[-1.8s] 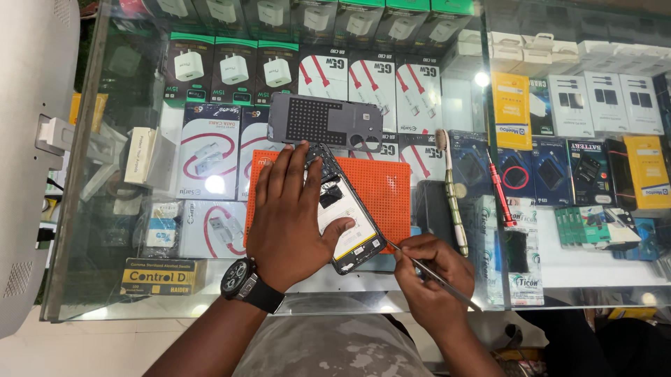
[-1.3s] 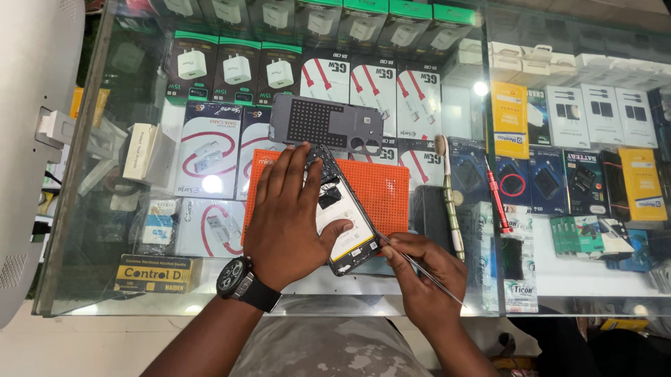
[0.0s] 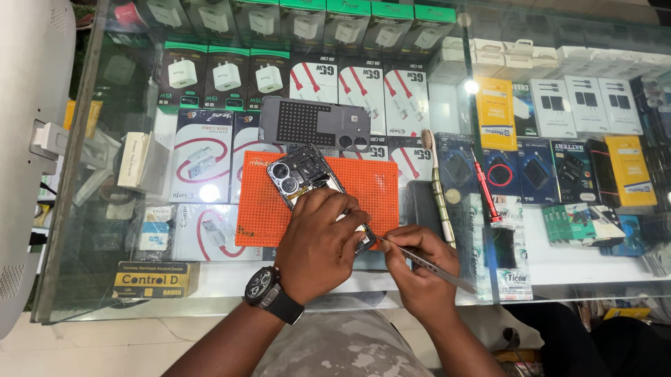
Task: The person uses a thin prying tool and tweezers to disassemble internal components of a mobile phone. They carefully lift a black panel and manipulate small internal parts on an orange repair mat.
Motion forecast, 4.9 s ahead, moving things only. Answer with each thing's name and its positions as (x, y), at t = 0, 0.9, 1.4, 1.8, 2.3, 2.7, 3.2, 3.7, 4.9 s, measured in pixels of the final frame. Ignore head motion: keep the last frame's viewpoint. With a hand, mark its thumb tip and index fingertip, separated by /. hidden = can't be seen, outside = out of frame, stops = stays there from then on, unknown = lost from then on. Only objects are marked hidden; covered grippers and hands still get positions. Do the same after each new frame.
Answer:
left hand: (359, 236)/(365, 222) (360, 237)/(366, 223) (360, 237)/(365, 221) (359, 236)/(364, 232) (347, 314)/(309, 310) (308, 242)/(296, 200) (322, 227)/(281, 164) stops

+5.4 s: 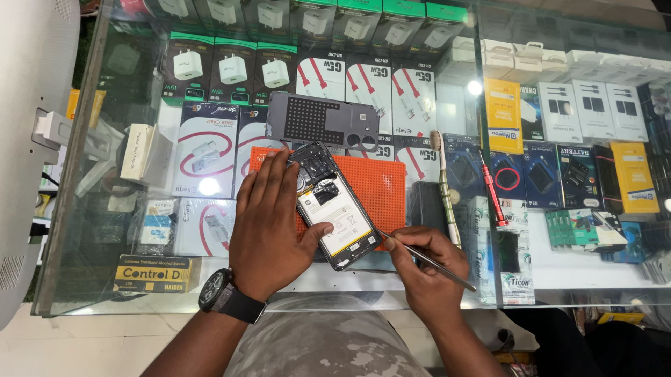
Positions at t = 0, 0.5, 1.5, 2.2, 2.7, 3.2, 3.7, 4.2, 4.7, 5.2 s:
metal tweezers: (426, 260) (428, 261) (427, 261) (429, 262) (422, 260) (408, 234) (438, 253) (428, 261) stops
right hand: (393, 244)/(399, 241) (394, 244)/(401, 242) (393, 243)/(400, 242) (395, 245)/(400, 243) (390, 242)/(394, 236) (374, 222)/(377, 217) (404, 239)/(406, 228) (397, 242)/(405, 245) (398, 242)/(407, 245) (394, 244)/(402, 244)

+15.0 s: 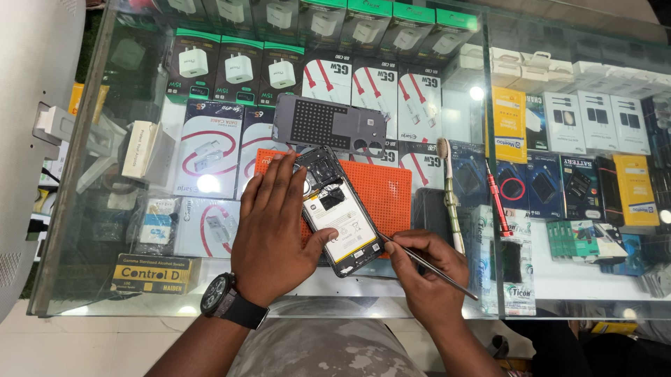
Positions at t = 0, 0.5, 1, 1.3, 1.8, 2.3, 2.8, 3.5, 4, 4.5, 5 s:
metal tweezers: (427, 266) (422, 272) (422, 273) (421, 271) (419, 278) (448, 262) (426, 239) (427, 256) stops
left hand: (332, 232)/(298, 166) (333, 230)/(298, 166) (333, 229)/(299, 166) (333, 229)/(302, 167) (367, 237)/(377, 219) (339, 273)/(335, 275) (310, 312)/(283, 318) (324, 213)/(299, 154) (323, 213)/(302, 159) stops
right hand: (391, 246)/(396, 242) (387, 249)/(394, 242) (386, 249)/(396, 246) (386, 250)/(395, 244) (380, 261)/(391, 249) (431, 254)/(413, 245) (400, 231)/(401, 220) (392, 239)/(401, 239) (392, 238)/(399, 238) (389, 240)/(394, 237) (390, 236)/(395, 234)

